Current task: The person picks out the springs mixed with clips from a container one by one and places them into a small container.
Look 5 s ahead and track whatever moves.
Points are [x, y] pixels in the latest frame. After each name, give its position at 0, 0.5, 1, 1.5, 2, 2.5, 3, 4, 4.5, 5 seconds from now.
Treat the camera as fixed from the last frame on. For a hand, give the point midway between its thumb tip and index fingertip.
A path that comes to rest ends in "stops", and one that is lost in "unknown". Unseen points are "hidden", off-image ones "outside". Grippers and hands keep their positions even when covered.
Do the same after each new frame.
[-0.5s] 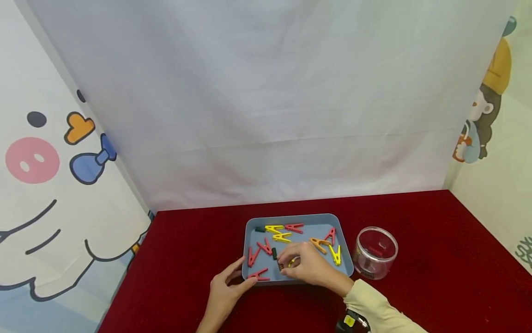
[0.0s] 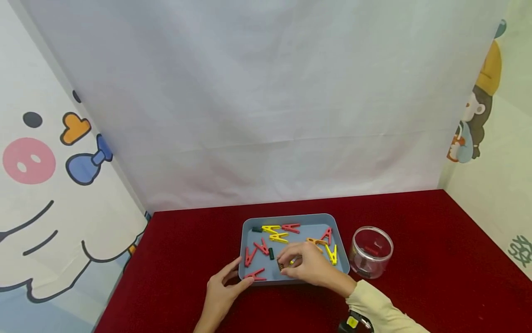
brown spring: [281, 266] [285, 266] [294, 263] [299, 262] [307, 261] [314, 260] [322, 258] [338, 255] [344, 252] [348, 250]
right hand: [275, 262] [280, 261] [290, 259] [294, 258] [300, 257] [307, 257] [314, 255] [330, 251] [336, 250] [341, 246]

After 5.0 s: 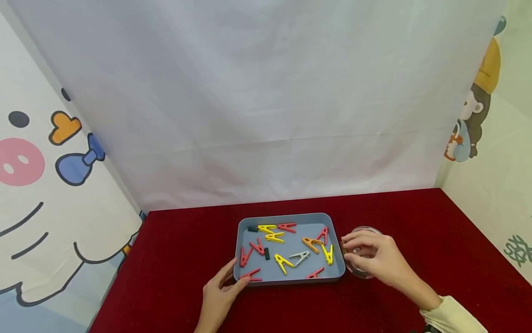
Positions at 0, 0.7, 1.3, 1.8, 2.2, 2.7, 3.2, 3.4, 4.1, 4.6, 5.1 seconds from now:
brown spring: [343, 251] [355, 244] [362, 242] hidden hidden hidden hidden hidden hidden [364, 251] [364, 251]
right hand: [336, 247] [346, 240] [352, 239] [355, 236] [350, 236] [341, 236] [330, 238] [327, 238] [309, 242] [300, 242] [293, 242]

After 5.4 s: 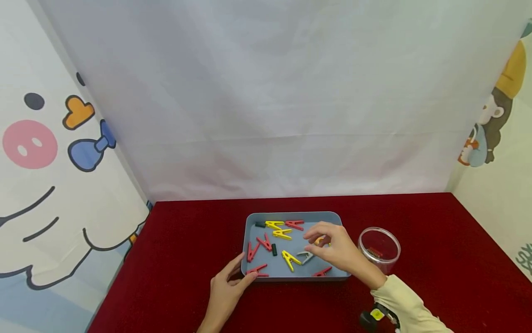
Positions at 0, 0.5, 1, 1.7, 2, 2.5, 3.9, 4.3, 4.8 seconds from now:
right hand: [299, 239] [291, 240] [286, 240] [277, 241] [274, 242] [269, 244] [269, 245] [271, 246] [274, 245]

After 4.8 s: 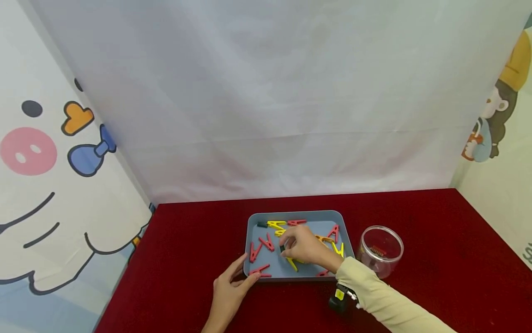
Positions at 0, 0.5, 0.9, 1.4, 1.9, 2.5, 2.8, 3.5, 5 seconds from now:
dark green spring: [282, 249] [287, 247] [290, 248] [292, 251] [296, 252] [299, 252] [302, 252] [310, 252] [327, 248]
right hand: [277, 245] [281, 245] [282, 245] [285, 248] [289, 249] [292, 250] [294, 250] [302, 249] [318, 246]

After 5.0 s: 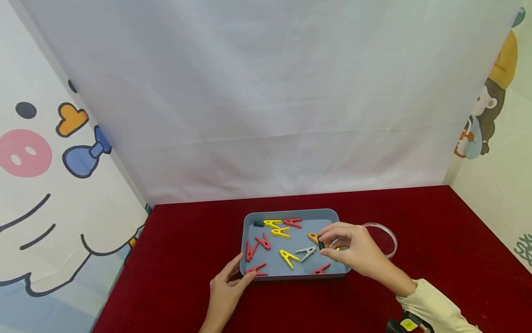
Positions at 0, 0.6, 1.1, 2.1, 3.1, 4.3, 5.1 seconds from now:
dark green spring: [322, 245] [331, 243] [339, 239] [351, 235] [361, 234] hidden hidden
right hand: [313, 244] [321, 241] [329, 237] [340, 233] [352, 232] [358, 233] [341, 230]

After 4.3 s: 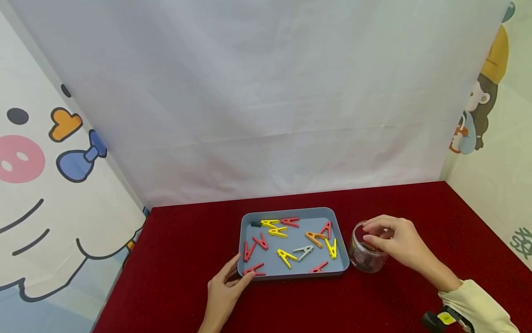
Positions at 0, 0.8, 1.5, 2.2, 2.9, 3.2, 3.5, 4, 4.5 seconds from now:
right hand: [354, 231] [338, 229] [319, 226] [303, 226] [288, 225] [281, 225] [274, 225] [263, 222] [257, 220]

